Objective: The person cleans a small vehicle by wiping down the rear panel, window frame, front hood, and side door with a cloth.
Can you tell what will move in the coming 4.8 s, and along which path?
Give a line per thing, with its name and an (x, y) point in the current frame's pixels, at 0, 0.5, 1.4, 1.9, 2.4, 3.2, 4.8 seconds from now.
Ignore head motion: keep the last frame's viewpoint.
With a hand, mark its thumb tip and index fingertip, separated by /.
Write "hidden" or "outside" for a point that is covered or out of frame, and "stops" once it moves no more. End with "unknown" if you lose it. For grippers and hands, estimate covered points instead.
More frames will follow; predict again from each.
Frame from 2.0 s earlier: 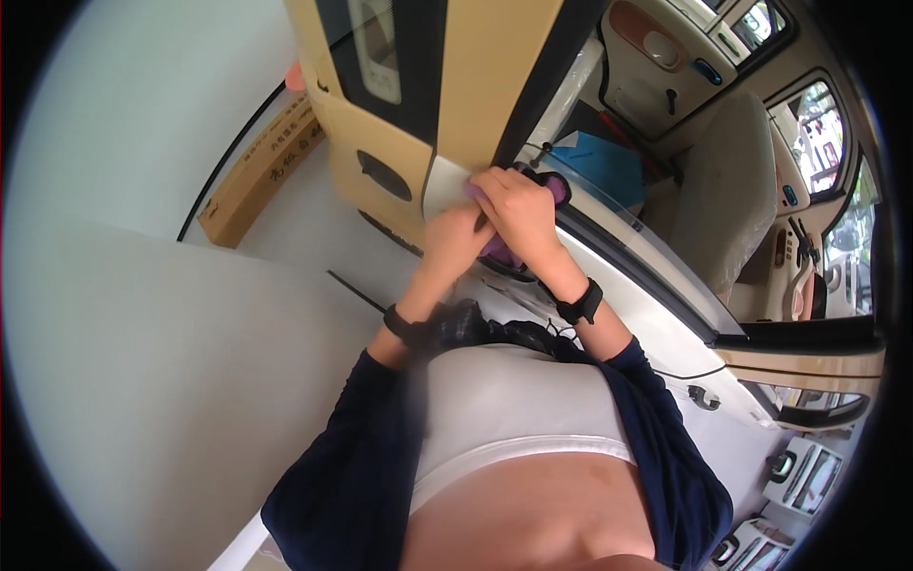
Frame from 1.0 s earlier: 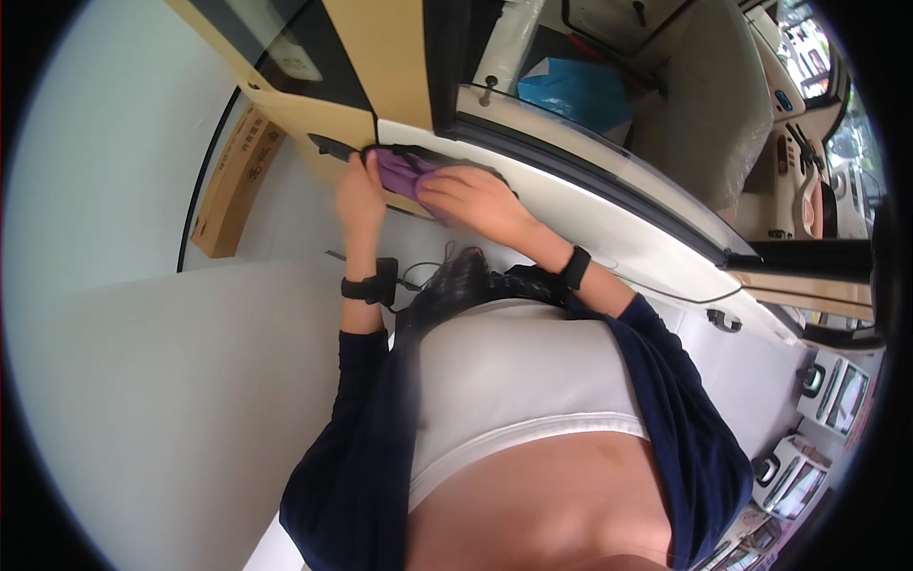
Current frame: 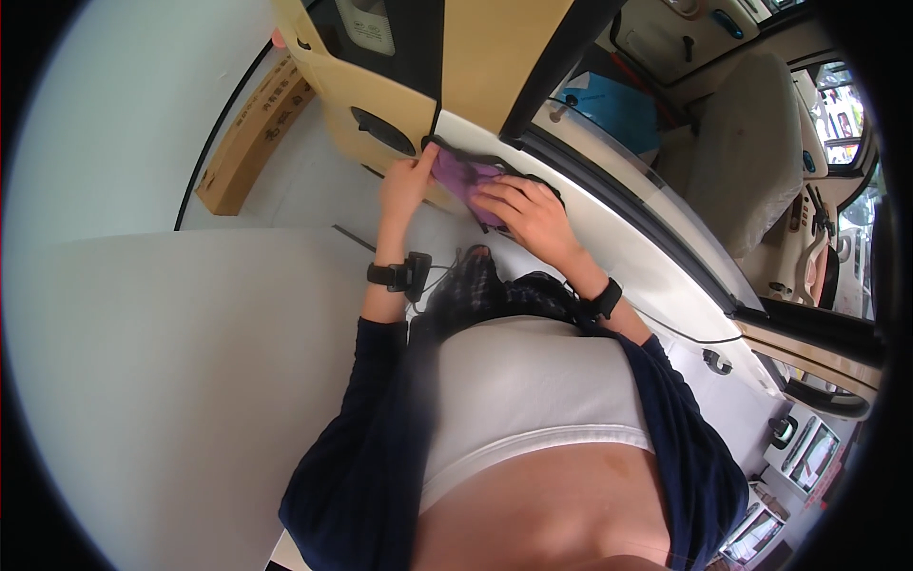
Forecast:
purple and black cleaning cloth: (462, 177) (466, 172) (543, 189) (664, 292) (668, 336) (682, 316) (672, 308)
left hand: (435, 142)/(429, 181) (440, 138)/(433, 177) (538, 181)/(527, 168) (674, 278)/(673, 264) (677, 325)/(676, 318) (677, 303)/(673, 297) (681, 298)/(662, 291)
right hand: (505, 220)/(481, 200) (507, 218)/(482, 198) (547, 228)/(542, 200) (661, 300)/(668, 285) (674, 340)/(678, 331) (693, 309)/(698, 306) (702, 292)/(706, 291)

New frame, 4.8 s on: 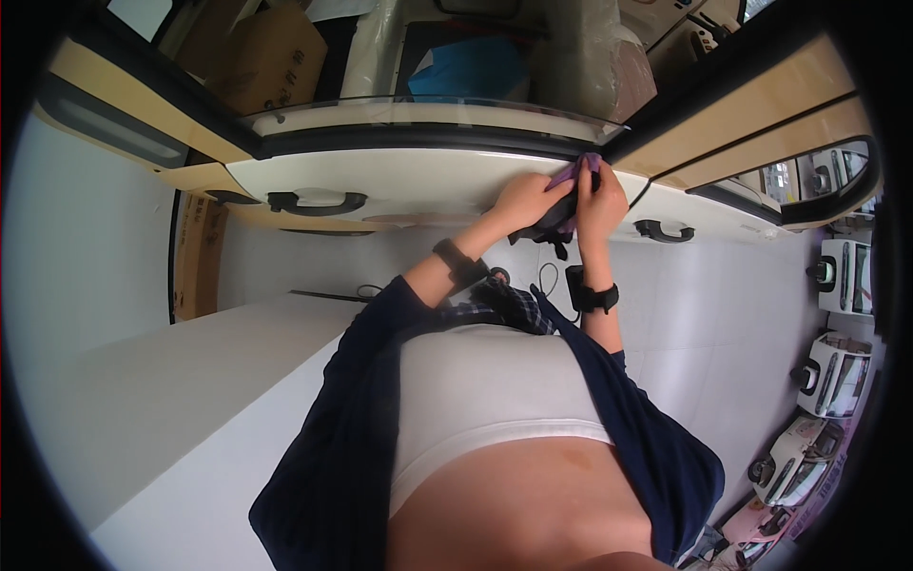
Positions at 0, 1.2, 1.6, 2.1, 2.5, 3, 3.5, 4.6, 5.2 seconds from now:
purple and black cleaning cloth: (565, 203) (489, 212) (565, 228) (478, 199) (337, 207) (351, 262) (300, 202) (320, 221) (318, 219)
left hand: (567, 186)/(551, 194) (487, 176)/(487, 187) (587, 186)/(578, 194) (484, 183)/(476, 186) (330, 184)/(322, 190) (344, 252)/(332, 252) (288, 198)/(283, 202) (318, 217)/(308, 218) (318, 217)/(312, 223)
right hand: (582, 166)/(591, 163) (487, 166)/(480, 150) (592, 174)/(590, 162) (498, 155)/(499, 146) (331, 155)/(329, 145) (360, 249)/(355, 238) (322, 210)/(317, 202) (336, 242)/(339, 227) (331, 237)/(332, 223)

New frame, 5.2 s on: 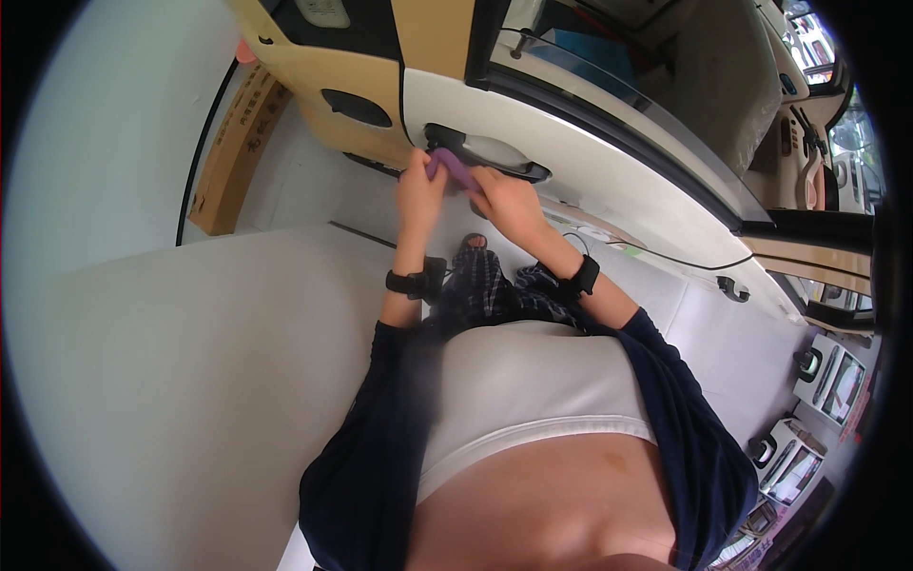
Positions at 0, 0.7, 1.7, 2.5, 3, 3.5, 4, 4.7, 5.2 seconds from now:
purple and black cleaning cloth: (451, 168) (426, 149) (571, 258) (665, 284) (650, 289) (699, 269) (670, 288) (680, 271) (684, 287)
left hand: (445, 166)/(433, 170) (478, 152)/(468, 134) (555, 245)/(557, 237) (629, 253)/(633, 246) (642, 256)/(632, 251) (683, 251)/(682, 243) (656, 291)/(660, 281) (664, 285)/(671, 275) (667, 287)/(673, 277)
right hand: (469, 196)/(474, 181) (499, 184)/(502, 163) (590, 256)/(598, 253) (686, 313)/(682, 312) (660, 318)/(668, 318) (691, 291)/(705, 276) (663, 314)/(675, 293) (677, 298)/(684, 280) (679, 316)/(680, 307)

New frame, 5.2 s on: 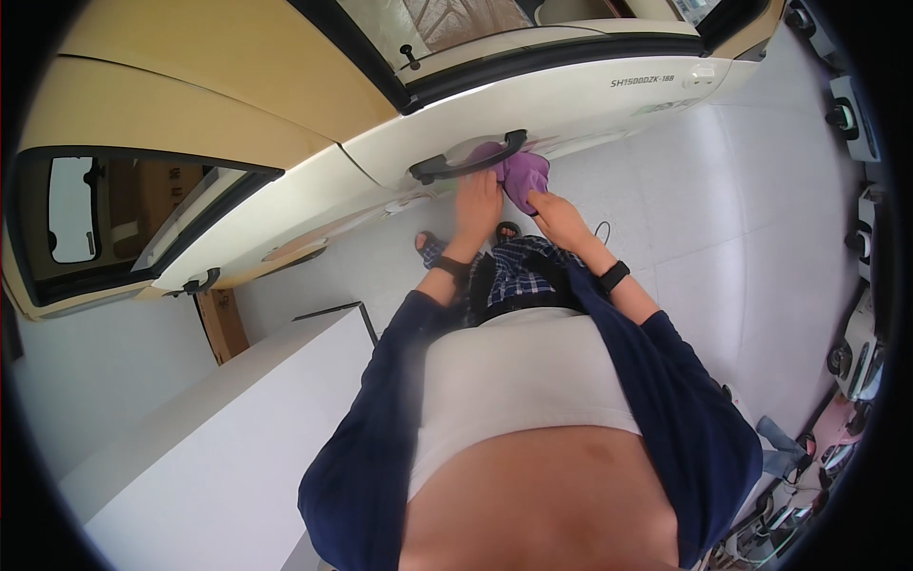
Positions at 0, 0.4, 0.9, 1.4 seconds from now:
purple and black cleaning cloth: (519, 174) (516, 175) (524, 159) (447, 166)
left hand: (497, 193)/(493, 176) (501, 193)/(502, 175) (500, 204)/(498, 185) (448, 199)/(430, 182)
right hand: (536, 213)/(532, 201) (537, 217)/(537, 210) (554, 179)/(547, 161) (463, 206)/(446, 177)

